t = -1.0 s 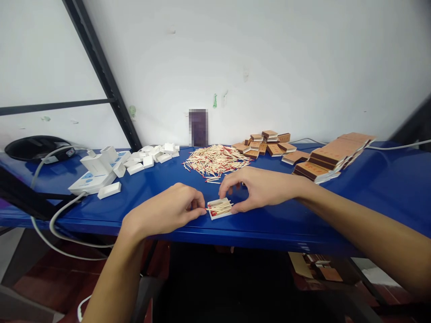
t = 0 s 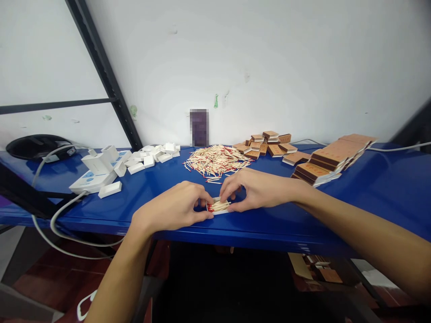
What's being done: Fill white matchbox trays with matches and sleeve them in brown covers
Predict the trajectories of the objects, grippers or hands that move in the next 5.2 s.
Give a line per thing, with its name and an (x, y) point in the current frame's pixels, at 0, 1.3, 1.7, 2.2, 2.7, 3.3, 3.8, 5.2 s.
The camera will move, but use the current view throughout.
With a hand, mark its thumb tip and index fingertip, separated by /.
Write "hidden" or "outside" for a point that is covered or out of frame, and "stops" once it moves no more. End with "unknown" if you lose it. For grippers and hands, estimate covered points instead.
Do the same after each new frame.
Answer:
small bunch of red-tipped matches: (215, 180) (212, 182) (213, 183) (213, 185) (218, 183) (216, 185) (220, 189) (212, 180)
left hand: (213, 216)/(215, 210) (207, 190)/(210, 177) (208, 191)/(212, 183) (197, 187)/(192, 192) (197, 188)/(203, 189) (199, 191)/(205, 194) (218, 187)/(214, 187) (206, 173)/(207, 176)
right hand: (231, 211)/(223, 208) (219, 182)/(215, 183) (221, 183)/(216, 185) (224, 184)/(219, 187) (233, 190)/(225, 193) (219, 184)/(221, 185) (216, 180)/(218, 180) (217, 182)/(213, 181)

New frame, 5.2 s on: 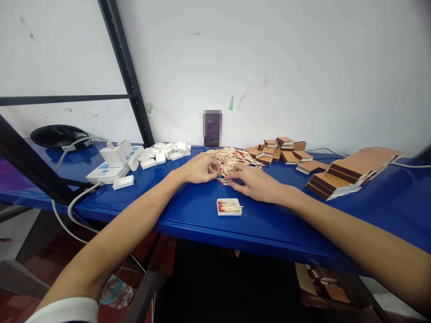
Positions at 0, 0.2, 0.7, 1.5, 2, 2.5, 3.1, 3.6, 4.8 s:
small bunch of red-tipped matches: (223, 181) (223, 182) (232, 188) (235, 191) stops
left hand: (218, 173)/(218, 176) (217, 173)/(219, 176) (208, 170)/(212, 171) (234, 192)/(231, 192) (234, 177)/(240, 179) (236, 178)/(236, 180) (224, 177)/(227, 184) (224, 184)/(220, 185) (225, 180)/(225, 182)
right hand: (229, 183)/(224, 182) (228, 183)/(225, 183) (235, 187)/(237, 188) (273, 184)/(269, 180) (257, 174)/(247, 173) (258, 177)/(256, 178) (254, 179)/(257, 179) (245, 181)/(254, 188) (248, 183)/(248, 185)

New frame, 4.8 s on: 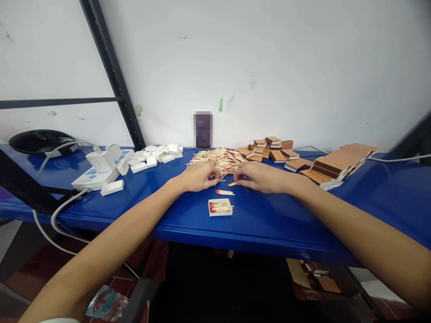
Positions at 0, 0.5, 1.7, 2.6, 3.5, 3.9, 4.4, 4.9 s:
left hand: (216, 181)/(216, 183) (220, 177)/(216, 185) (209, 188)/(215, 186) (224, 187)/(221, 185) (222, 200)/(210, 202) (213, 213)/(214, 200) (212, 215)/(220, 203) (212, 216)/(221, 205)
right hand: (238, 183)/(239, 185) (227, 178)/(225, 180) (225, 189)/(227, 188) (224, 186)/(226, 189) (225, 199)/(229, 206) (227, 204)/(228, 209) (232, 204)/(230, 205) (231, 207)/(229, 209)

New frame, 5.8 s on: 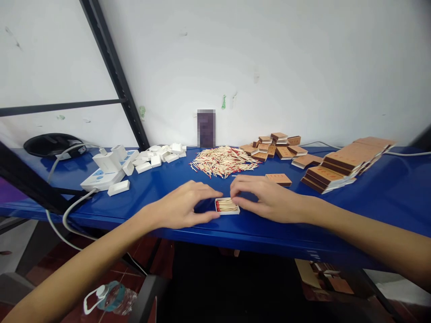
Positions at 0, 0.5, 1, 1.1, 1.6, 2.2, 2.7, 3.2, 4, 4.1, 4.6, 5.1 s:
small bunch of red-tipped matches: hidden hidden hidden hidden (217, 185) (218, 189) (228, 189) (219, 187) (219, 188) stops
left hand: (217, 213)/(224, 197) (190, 167)/(198, 166) (191, 174)/(195, 179) (195, 177)/(199, 182) (209, 178)/(215, 178) (209, 188)/(219, 189) (223, 185)/(221, 187) (203, 188)/(203, 187) (199, 176)/(202, 175) (200, 175)/(204, 177) (197, 182)/(202, 185) (202, 183)/(203, 186)
right hand: (234, 199)/(235, 203) (229, 175)/(225, 178) (234, 182)/(230, 185) (233, 183)/(230, 186) (229, 184)/(220, 184) (224, 186)/(222, 188) (233, 189)/(238, 191) (226, 186)/(226, 187) (221, 187)/(220, 191) stops

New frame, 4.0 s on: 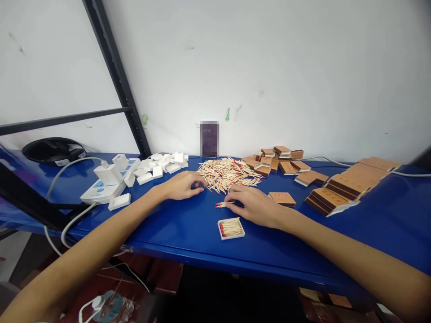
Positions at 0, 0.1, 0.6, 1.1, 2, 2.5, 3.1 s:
left hand: (202, 190)/(205, 189) (203, 189)/(207, 190) (201, 197)/(206, 200) (206, 199)/(206, 202) (218, 198)/(221, 202) (215, 212)/(219, 207) (221, 208)/(221, 210)

